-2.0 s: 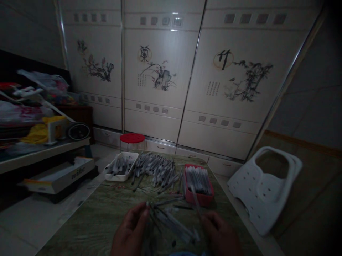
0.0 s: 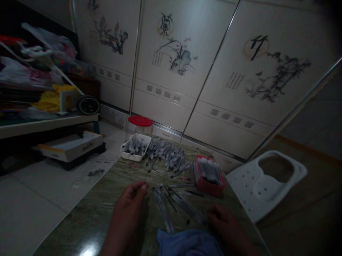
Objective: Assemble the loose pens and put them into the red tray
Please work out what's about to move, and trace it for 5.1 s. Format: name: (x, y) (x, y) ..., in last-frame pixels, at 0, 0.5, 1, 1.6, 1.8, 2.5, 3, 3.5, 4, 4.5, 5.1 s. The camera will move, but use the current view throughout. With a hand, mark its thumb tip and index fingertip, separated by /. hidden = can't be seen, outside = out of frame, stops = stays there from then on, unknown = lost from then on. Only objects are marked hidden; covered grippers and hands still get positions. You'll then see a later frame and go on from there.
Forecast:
clear pen barrel: (182, 186) (182, 186) (182, 186) (182, 186) (182, 186) (182, 186) (182, 186) (182, 186) hidden hidden (184, 197)
thin black pen refill: hidden hidden hidden (169, 202) (169, 202) (171, 200) (167, 209) (162, 201) (158, 197) (156, 197) (153, 194)
left hand: (147, 185)/(147, 185) (147, 185)/(147, 185) (144, 184)/(144, 185) (144, 184)/(145, 185) (145, 185)/(145, 186) (156, 191)/(156, 191) (171, 197)/(166, 212) (166, 192)/(162, 207) (164, 191)/(160, 204) (160, 191)/(156, 204) (157, 190)/(157, 199)
right hand: (210, 216)/(210, 220) (182, 198)/(179, 200) (175, 193)/(176, 191) (185, 205)/(183, 205) (182, 215)/(179, 215) (184, 214)/(183, 216) (183, 222)/(182, 227) (192, 189)/(188, 185) (178, 189)/(179, 183) (179, 188)/(178, 187) (186, 187)/(183, 188)

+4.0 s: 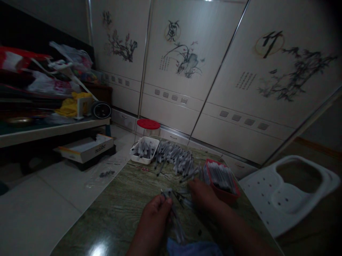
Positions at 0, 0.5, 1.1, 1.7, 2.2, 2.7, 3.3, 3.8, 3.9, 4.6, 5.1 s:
clear pen barrel: hidden hidden (195, 204) (208, 206) (206, 199) (201, 203) (182, 217) (185, 213) stops
thin black pen refill: (168, 203) (166, 203) (163, 199) (174, 202) (190, 219) hidden hidden hidden hidden hidden hidden
left hand: (175, 197)/(170, 211) (171, 197)/(167, 210) (167, 195)/(167, 205) (178, 203)/(181, 208) (196, 226)/(188, 245) (194, 227)/(192, 236) (173, 198)/(171, 206) (179, 205)/(176, 209) (183, 206)/(179, 211) (188, 208)/(186, 211) (188, 209)/(187, 212)
right hand: (188, 195)/(188, 188) (189, 193)/(188, 192) (197, 193)/(194, 194) (213, 199)/(211, 201) (213, 189)/(212, 194) (204, 192)/(202, 199) (184, 216)/(184, 229) unknown

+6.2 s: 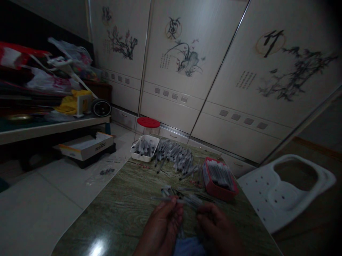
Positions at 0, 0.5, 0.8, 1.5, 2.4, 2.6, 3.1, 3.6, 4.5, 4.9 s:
clear pen barrel: (174, 201) (177, 203) (176, 204) (176, 204) (172, 201) (171, 201) (170, 200) (159, 196) (141, 191) (141, 191)
left hand: (176, 201)/(176, 200) (178, 203)/(178, 203) (180, 203)/(179, 203) (182, 203)/(181, 204) (182, 204)/(181, 204) (183, 205)/(181, 205) (181, 204)/(180, 203) (168, 199)/(170, 198) (150, 191)/(150, 190) (150, 191)/(149, 191)
right hand: (198, 215)/(198, 216) (192, 213)/(191, 213) (191, 212)/(189, 213) (189, 210)/(188, 214) (191, 207)/(190, 225) (190, 209)/(189, 218) (191, 210)/(189, 221) (195, 214)/(194, 222) (182, 193)/(180, 195) (180, 192)/(178, 196)

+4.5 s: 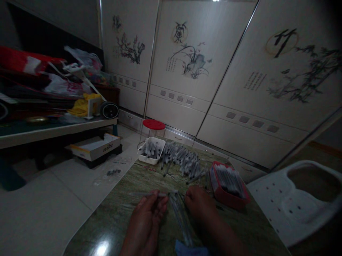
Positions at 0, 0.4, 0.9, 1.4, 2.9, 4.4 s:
clear pen barrel: (150, 195) (149, 195) (160, 198) (161, 199) (161, 198) (178, 201)
left hand: (158, 195)/(158, 194) (158, 195)/(157, 195) (164, 197)/(163, 198) (165, 198)/(165, 200) (170, 196)/(169, 201) (192, 210)/(188, 209)
right hand: (190, 198)/(188, 200) (188, 197)/(186, 201) (178, 206)/(177, 207) (175, 206)/(174, 209) (179, 203)/(180, 211) (190, 220)/(184, 214)

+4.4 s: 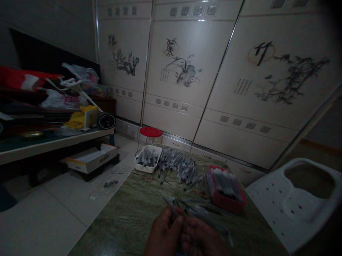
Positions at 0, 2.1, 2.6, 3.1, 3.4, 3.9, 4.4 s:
clear pen barrel: (173, 209) (203, 168) hidden hidden hidden hidden hidden
thin black pen refill: hidden hidden (237, 237) (247, 240) (258, 236) (266, 235) (264, 227)
left hand: (187, 217)/(183, 217) (210, 171)/(204, 167) (184, 207)/(179, 202) (193, 243)/(187, 236) (211, 232)/(213, 227) (232, 222)/(234, 228) (245, 213)/(242, 212)

